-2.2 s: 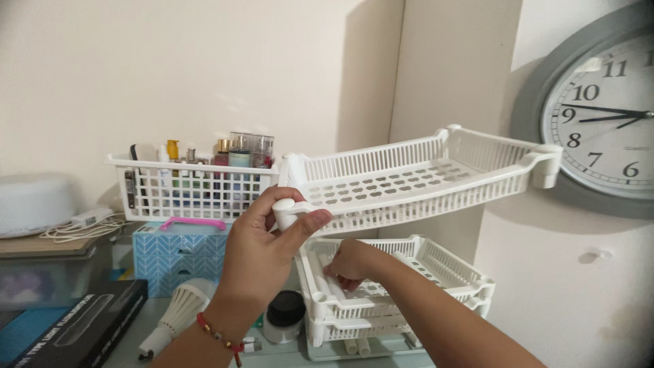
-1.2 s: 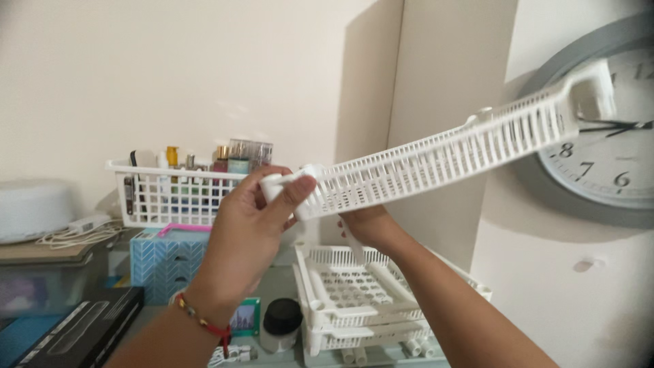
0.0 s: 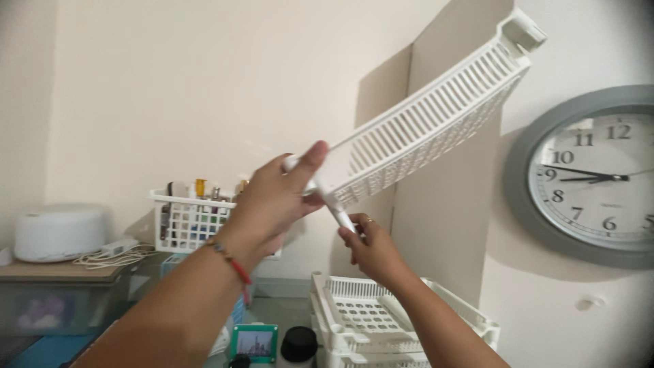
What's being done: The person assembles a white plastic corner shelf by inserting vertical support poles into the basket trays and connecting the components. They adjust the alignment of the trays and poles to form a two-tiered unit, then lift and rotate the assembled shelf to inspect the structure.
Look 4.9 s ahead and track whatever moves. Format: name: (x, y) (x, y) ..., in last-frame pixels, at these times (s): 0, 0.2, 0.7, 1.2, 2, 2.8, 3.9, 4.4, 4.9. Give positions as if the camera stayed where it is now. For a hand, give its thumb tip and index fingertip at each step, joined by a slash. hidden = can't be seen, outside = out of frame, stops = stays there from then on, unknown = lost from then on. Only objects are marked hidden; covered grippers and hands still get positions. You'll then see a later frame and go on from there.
white basket tray with capped corners: (424, 131) (418, 125) (428, 136) (448, 152) (419, 131) (420, 171) (437, 186) (429, 198) (408, 202)
white plastic support pole: (350, 230) (348, 227) (349, 229) (363, 254) (341, 226) (341, 243) hidden hidden (317, 240)
white plastic support pole: (331, 312) (331, 312) (331, 312) (331, 312) hidden (377, 286) (341, 260) (340, 269) (296, 271)
left hand: (319, 148)/(324, 171) (327, 143)/(328, 173) (340, 149)/(339, 188) (347, 165)/(341, 196) (331, 153)/(318, 180) (347, 187)/(332, 208) (318, 198)/(334, 220) (325, 205)/(332, 227) (294, 179)/(300, 201)
right hand: (339, 231)/(345, 223) (344, 226)/(342, 231) (348, 228)/(345, 236) (361, 224)/(340, 234) (327, 305)/(337, 310) (372, 286)/(360, 269) (336, 266)/(332, 269) (340, 263)/(326, 281) (614, 229)/(589, 198)

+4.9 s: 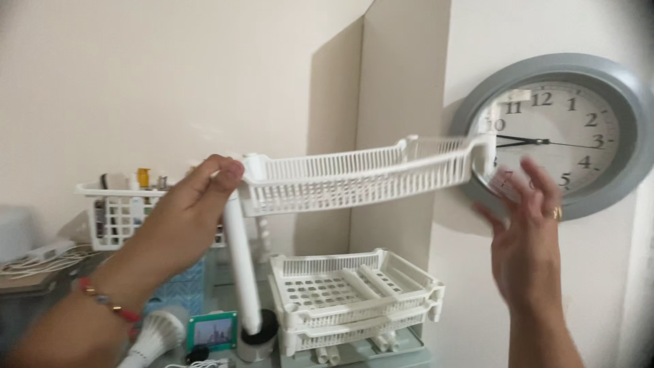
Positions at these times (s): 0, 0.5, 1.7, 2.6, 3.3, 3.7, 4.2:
white basket tray with capped corners: (353, 181) (361, 186) (311, 186) (304, 160) (311, 176) (308, 185) (300, 194)
white plastic support pole: (264, 227) (269, 217) hidden (260, 241) (268, 242) (273, 248) (261, 257)
white plastic support pole: (241, 261) (234, 254) (168, 244) (154, 203) (158, 208) (158, 218) (148, 216)
white plastic support pole: (359, 285) (359, 285) (365, 286) (381, 202) (387, 204) (379, 219) (386, 248)
left hand: (232, 167)/(246, 188) (249, 158)/(256, 180) (350, 224)/(344, 181) (349, 181)/(326, 143) (344, 200)/(328, 167) (340, 213)/(328, 175) (337, 220)/(323, 184)
right hand: (532, 193)/(515, 165) (467, 167)/(466, 169) (354, 288)/(365, 279) (383, 192)/(376, 195) (381, 190)/(377, 198) (385, 197)/(375, 204) (389, 183)/(379, 166)

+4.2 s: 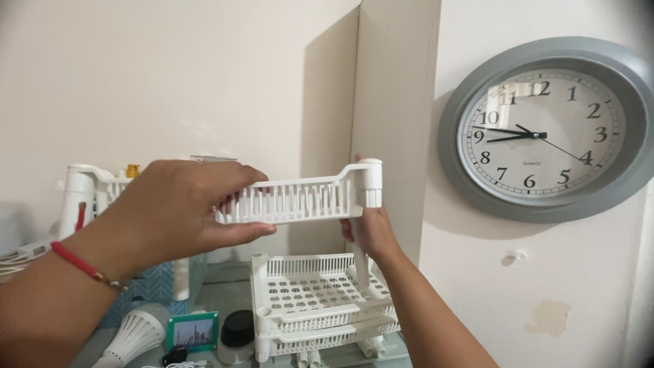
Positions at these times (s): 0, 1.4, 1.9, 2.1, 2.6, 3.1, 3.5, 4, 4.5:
white basket tray with capped corners: (235, 199) (241, 193) (243, 206) (245, 215) (238, 215) (235, 222) (238, 224) stops
white plastic support pole: (75, 220) (74, 238) (82, 252) (79, 266) (62, 271) (60, 280) (59, 284) (52, 292) (63, 299)
white plastic support pole: (361, 250) (348, 228) (332, 238) (331, 249) (325, 247) (322, 253) (325, 253) (325, 256) (327, 258)
white plastic support pole: (364, 287) (377, 286) (370, 300) (365, 304) (362, 311) (355, 317) (357, 316) (357, 322) (364, 321)
left hand: (275, 229)/(266, 187) (290, 225)/(269, 182) (287, 237)/(274, 196) (286, 245)/(272, 206) (282, 248)/(265, 209) (277, 254)/(260, 215) (278, 256)/(263, 217) (279, 267)/(264, 227) (286, 273)/(268, 235)
right hand: (360, 183)/(353, 163) (365, 261)/(371, 258) (394, 243)/(366, 235) (398, 240)/(370, 231) (394, 239)/(392, 219) (397, 239)/(397, 183) (397, 236)/(397, 181) (364, 252)/(406, 176) (373, 252)/(389, 195)

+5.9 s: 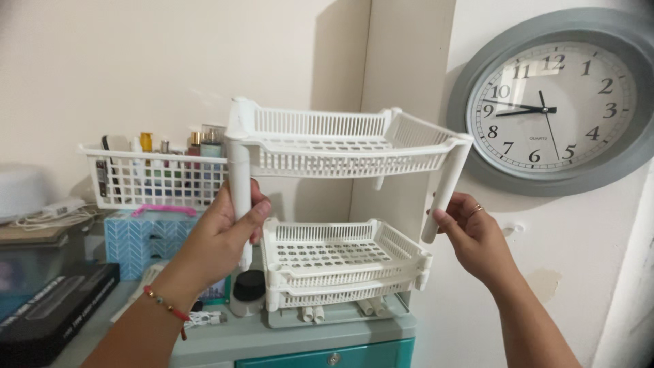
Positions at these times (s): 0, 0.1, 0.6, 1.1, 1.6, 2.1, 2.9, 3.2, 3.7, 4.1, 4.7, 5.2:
white basket tray with capped corners: (337, 145) (343, 153) (354, 166) (353, 172) (349, 176) (348, 178) (344, 178) (345, 174) (344, 173) (341, 175) stops
white plastic support pole: (242, 204) (253, 209) (273, 217) (274, 219) (272, 218) (275, 216) (271, 218) (272, 215) (270, 214) (268, 219) (264, 214) (263, 211)
white plastic support pole: (381, 170) (383, 178) (383, 189) (381, 193) (381, 196) (378, 200) (370, 200) stops
white plastic support pole: (443, 194) (444, 201) (441, 211) (438, 214) (432, 217) (430, 217) (422, 213) (425, 212) (423, 211) (422, 211) (419, 209) (416, 206)
left hand: (267, 207)/(262, 198) (275, 212)/(271, 203) (295, 221)/(291, 213) (297, 222)/(294, 215) (293, 222)/(291, 217) (294, 221)/(293, 218) (274, 252)/(280, 241) (275, 250)/(282, 236) (274, 253)/(273, 232) (276, 269)/(253, 226) (269, 267)/(257, 241) (266, 259)/(258, 238)
right hand: (439, 212)/(438, 201) (439, 218)/(438, 208) (435, 226)/(432, 213) (432, 227)/(430, 213) (428, 229)/(432, 216) (427, 229)/(431, 221) (419, 237)/(427, 218) (419, 237)/(425, 216) (413, 260)/(425, 232) (414, 261)/(415, 258) (412, 261)/(409, 255) (410, 257)/(409, 251)

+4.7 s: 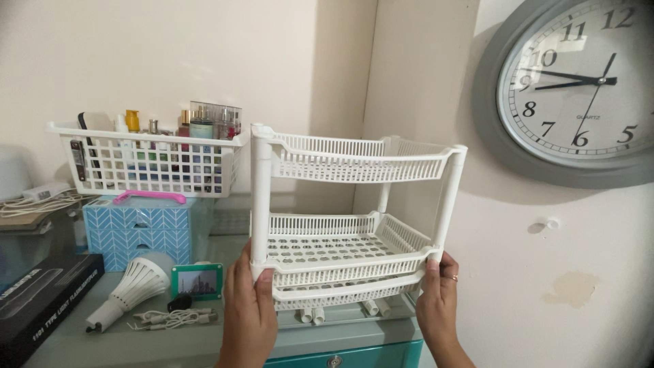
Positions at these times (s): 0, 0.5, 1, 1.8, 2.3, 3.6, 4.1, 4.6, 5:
white basket tray with capped corners: (349, 159) (348, 158) (350, 158) (361, 156) (361, 153) (352, 152) (349, 153) (343, 152) (323, 130)
white slotted basket tray: (339, 249) (338, 247) (340, 248) (346, 248) (342, 245) (341, 241) (336, 241) (329, 240) (316, 232)
white slotted basket tray: (341, 291) (341, 291) (341, 291) (341, 291) (341, 291) (336, 284) (333, 285) (330, 280) (319, 274)
white plastic support pole: hidden hidden (252, 186) (261, 176) (259, 171) (258, 168) (250, 167) (243, 165) (237, 164)
white plastic support pole: (261, 206) (259, 203) (262, 204) (282, 205) (279, 196) (267, 196) (257, 199) (251, 200) (214, 182)
white plastic support pole: (385, 188) (382, 188) (378, 190) (385, 187) (383, 185) (382, 183) (382, 182) (375, 181) (378, 164)
white plastic support pole: (447, 202) (442, 200) (440, 200) (456, 201) (451, 197) (443, 193) (441, 192) (436, 198) (431, 171)
left hand: (266, 271)/(252, 240) (262, 262)/(254, 235) (263, 266)/(254, 238) (246, 214)/(253, 205) (256, 211)/(263, 204) (258, 217)/(267, 204) (263, 209)/(268, 208) (259, 200)/(263, 193) (246, 187)/(250, 195)
right hand: (433, 262)/(428, 253) (430, 257)/(428, 249) (429, 253)/(428, 250) (438, 251)/(441, 251) (432, 247)/(435, 247) (425, 245)/(430, 241) (421, 247)/(425, 242) (436, 248)/(421, 245) (396, 211)/(378, 214)

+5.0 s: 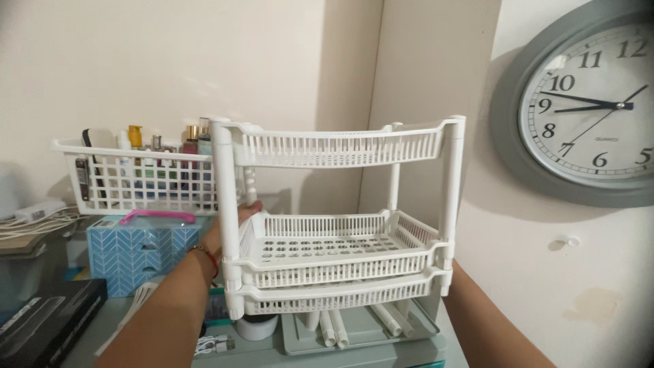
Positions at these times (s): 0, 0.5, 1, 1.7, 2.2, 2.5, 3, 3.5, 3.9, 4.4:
white basket tray with capped corners: (337, 145) (333, 145) (338, 168) (338, 159) (341, 150) (331, 136) (322, 112) (335, 113) (357, 118) (366, 129)
white slotted basket tray: (332, 250) (331, 251) (333, 261) (333, 252) (338, 243) (335, 234) (330, 223) (330, 253) (346, 266) (349, 269)
white slotted basket tray: (335, 294) (335, 296) (337, 299) (335, 296) (342, 307) stops
white plastic support pole: (250, 181) (248, 181) (258, 196) (255, 190) (258, 186) (248, 179) (233, 162) (224, 158) (231, 169) (241, 174)
white plastic support pole: (227, 199) (226, 201) (244, 217) (241, 212) (249, 202) (235, 195) (214, 178) (187, 179) (198, 190) (207, 191)
white plastic support pole: (394, 179) (392, 178) (388, 194) (384, 188) (384, 177) (381, 163) (382, 141) (412, 159) (432, 171) (437, 181)
white plastic support pole: (451, 186) (448, 186) (443, 210) (440, 200) (443, 184) (440, 164) (445, 141) (494, 176) (526, 185) (528, 198)
left hand: (259, 205)/(262, 213) (261, 203)/(264, 217) (265, 214)/(270, 224) (261, 206)/(266, 215) (264, 201)/(271, 210) (260, 197)/(265, 207) (246, 183)/(249, 191) (235, 191)/(242, 198) (244, 188)/(245, 198) (248, 186)/(259, 191)
right hand: (414, 228)/(394, 231) (404, 224)/(383, 231) (396, 219)/(375, 229) (415, 216)/(392, 228) (453, 257)/(445, 248) (447, 273)/(445, 265) (465, 257)/(459, 246) (414, 168)/(395, 187) (431, 180)/(412, 183) (443, 195)/(419, 196)

